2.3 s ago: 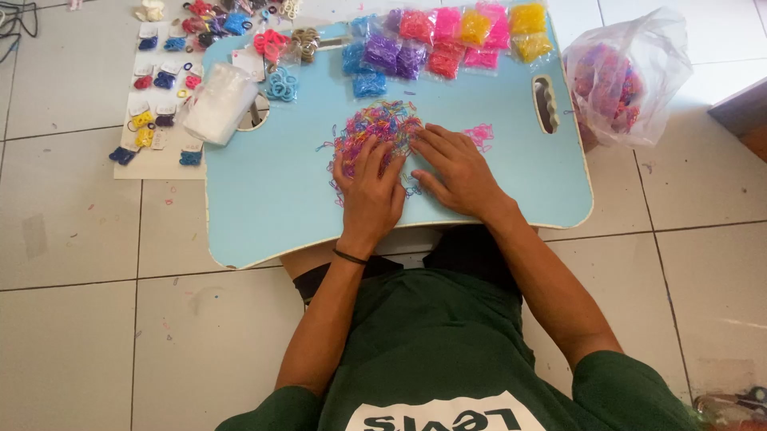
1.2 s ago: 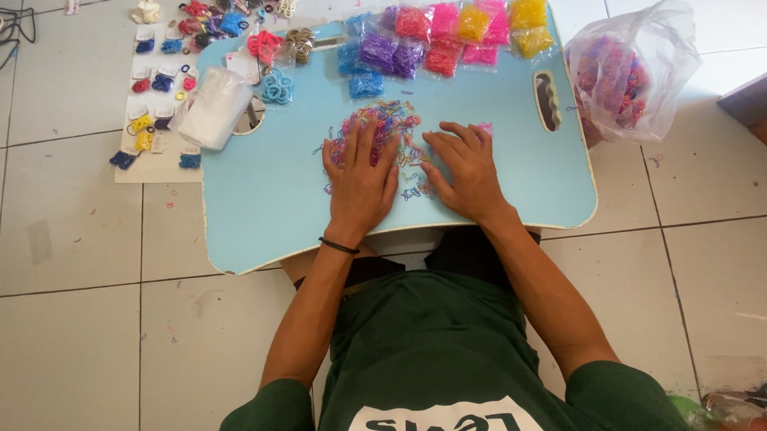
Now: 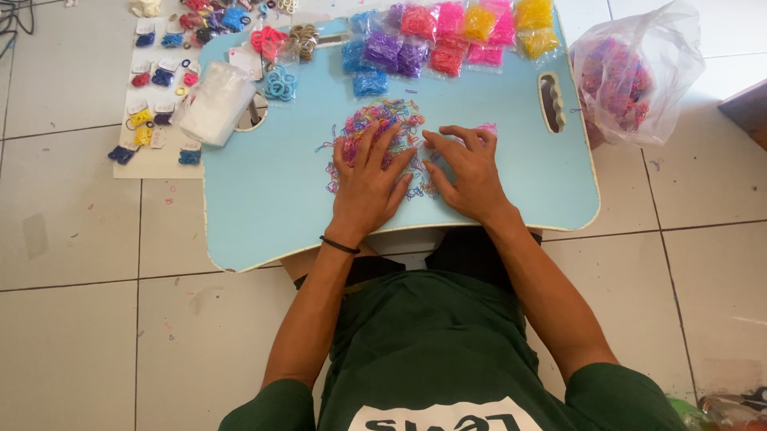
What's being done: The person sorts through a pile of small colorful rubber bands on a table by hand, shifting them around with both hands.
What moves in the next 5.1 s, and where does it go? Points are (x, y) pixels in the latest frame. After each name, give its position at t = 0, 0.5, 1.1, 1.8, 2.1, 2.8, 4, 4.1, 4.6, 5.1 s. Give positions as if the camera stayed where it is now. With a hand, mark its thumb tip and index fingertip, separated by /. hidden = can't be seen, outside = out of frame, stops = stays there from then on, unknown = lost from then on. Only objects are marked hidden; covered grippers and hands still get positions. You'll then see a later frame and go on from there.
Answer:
left hand: (409, 174)/(414, 153) (409, 175)/(415, 150) (406, 172)/(409, 151) (405, 172)/(407, 153) (402, 172)/(406, 163) (400, 172)/(408, 158) (389, 173)/(399, 157) (391, 173)/(401, 155) (396, 175)/(408, 159) (381, 168)/(387, 154)
right hand: (429, 163)/(422, 133) (428, 164)/(420, 136) (450, 159)/(439, 135) (461, 154)/(446, 131) (448, 163)/(426, 149) (435, 175)/(417, 165) (435, 174)/(418, 160) (442, 166)/(422, 149) (442, 167)/(421, 153) (485, 142)/(481, 138)

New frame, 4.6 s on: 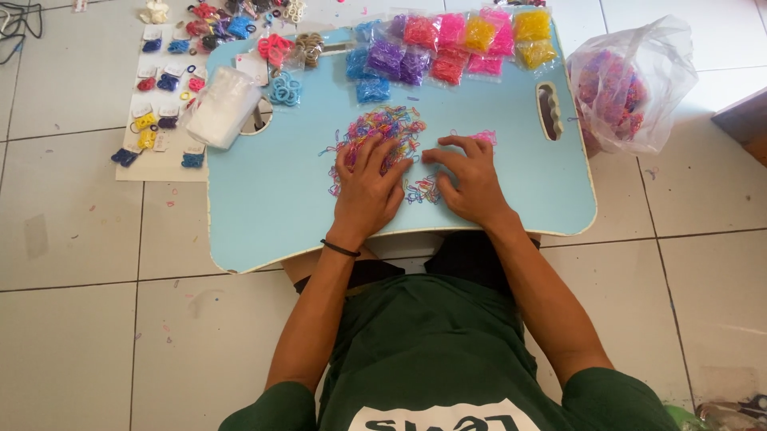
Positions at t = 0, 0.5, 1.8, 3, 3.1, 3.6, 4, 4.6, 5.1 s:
pile of multicolored rubber bands: (379, 144) (380, 147) (382, 146) (380, 165) (380, 165) (380, 154) (371, 149) (365, 153) (368, 158)
small bunch of pink rubber bands: (484, 139) (477, 140) (482, 145) (497, 154) stops
left hand: (398, 179)/(411, 163) (385, 171)/(391, 158) (394, 170)/(392, 158) (324, 161)/(338, 155) (312, 153)/(345, 169) (399, 212)/(411, 186) (399, 197)/(411, 167) (416, 192)/(420, 160) (422, 175)/(430, 153)
right hand: (444, 171)/(424, 157) (486, 147)/(482, 143) (508, 132)/(510, 128) (478, 149)/(485, 133) stops

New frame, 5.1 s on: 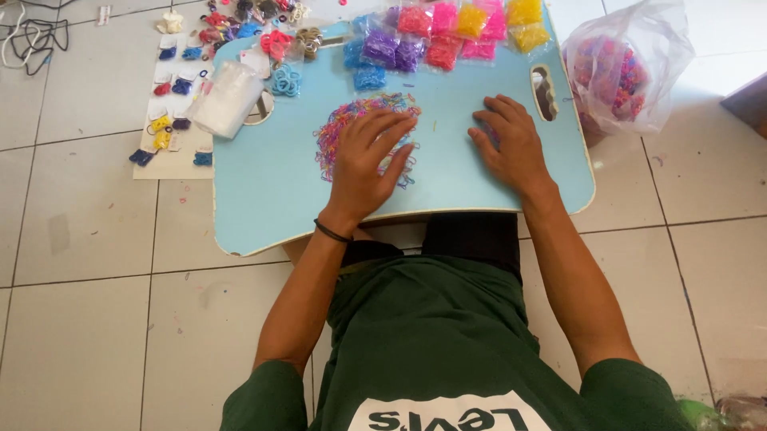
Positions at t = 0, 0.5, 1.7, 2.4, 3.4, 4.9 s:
left hand: (411, 146)/(417, 122) (550, 337)/(594, 332) (551, 295)/(583, 269) (495, 201)/(496, 167) (360, 107)/(362, 106) (344, 145)/(339, 126)
right hand: (473, 127)/(477, 116) (471, 125)/(475, 114) (466, 129)/(469, 115) (468, 133)/(472, 115) (472, 131)/(475, 115) (454, 147)/(459, 126)

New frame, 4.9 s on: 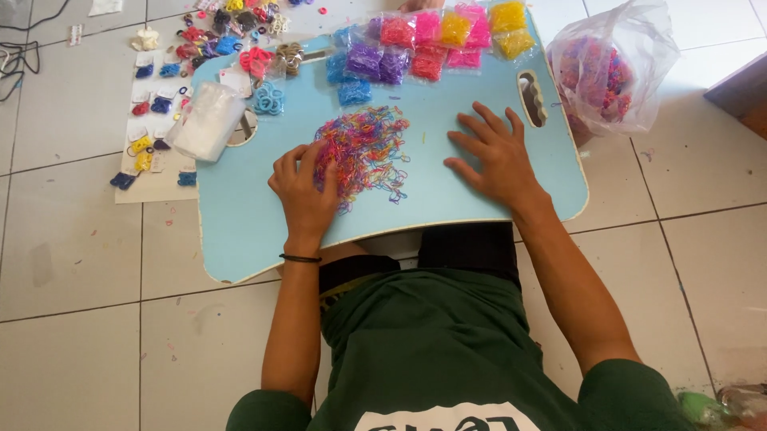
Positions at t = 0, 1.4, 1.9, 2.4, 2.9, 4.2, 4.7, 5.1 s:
pile of multicolored rubber bands: (360, 153) (346, 158) (353, 160) (346, 159) (346, 161) (348, 166) (351, 166) (354, 167)
left hand: (331, 162)/(325, 143) (363, 180)/(346, 140) (346, 119)/(352, 110) (347, 121)/(348, 109) (346, 122)/(347, 114) (349, 125)/(352, 118) (351, 122)/(356, 111) (368, 134)/(372, 123)
right hand: (445, 158)/(449, 135) (369, 156)/(368, 137) (375, 160)/(374, 148) (369, 154)/(364, 129) (370, 154)/(368, 134) (363, 147)/(357, 110) (375, 136)/(372, 109) (371, 145)/(369, 112)

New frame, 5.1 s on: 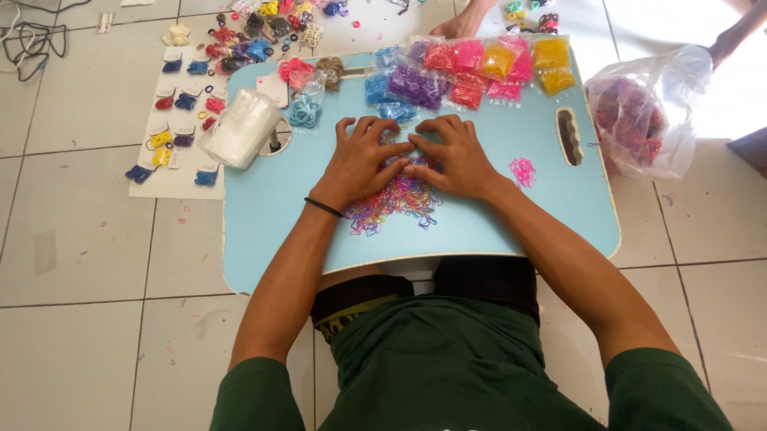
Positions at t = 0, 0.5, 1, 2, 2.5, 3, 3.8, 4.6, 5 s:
left hand: (406, 159)/(410, 148) (401, 155)/(403, 147) (399, 156)/(400, 149) (398, 151)/(400, 140) (391, 146)/(396, 135) (386, 142)/(390, 132) stops
right hand: (407, 170)/(407, 137) (429, 142)/(421, 135) (416, 157)/(410, 145) (429, 154)/(413, 147) (433, 152)/(418, 146) (483, 170)/(470, 162) (507, 160)/(499, 150) (514, 153)/(511, 150) (520, 183)/(508, 175)

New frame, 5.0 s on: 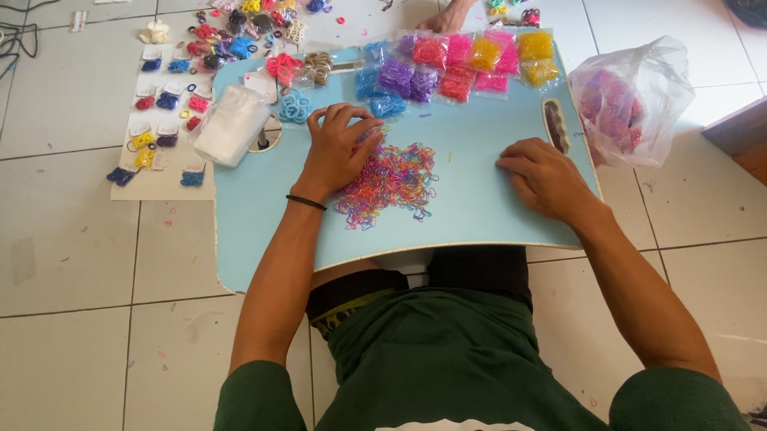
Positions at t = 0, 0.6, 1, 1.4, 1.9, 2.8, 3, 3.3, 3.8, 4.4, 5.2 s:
left hand: (377, 133)/(380, 125) (391, 145)/(392, 136) (410, 168)/(411, 157) (410, 168)/(413, 154) (403, 160)/(403, 151) (418, 175)/(421, 165) (409, 168)/(408, 164) (417, 177)/(420, 162) (418, 176)/(424, 156) (416, 173)/(419, 155) (415, 169)/(418, 149)
right hand: (511, 173)/(499, 165) (457, 156)/(448, 141) (420, 154)/(413, 140) (420, 157)/(417, 148) (420, 159)/(418, 151) (439, 130)/(429, 127) (436, 136)/(429, 131) (436, 148)/(430, 148) (441, 145)/(431, 141) stops

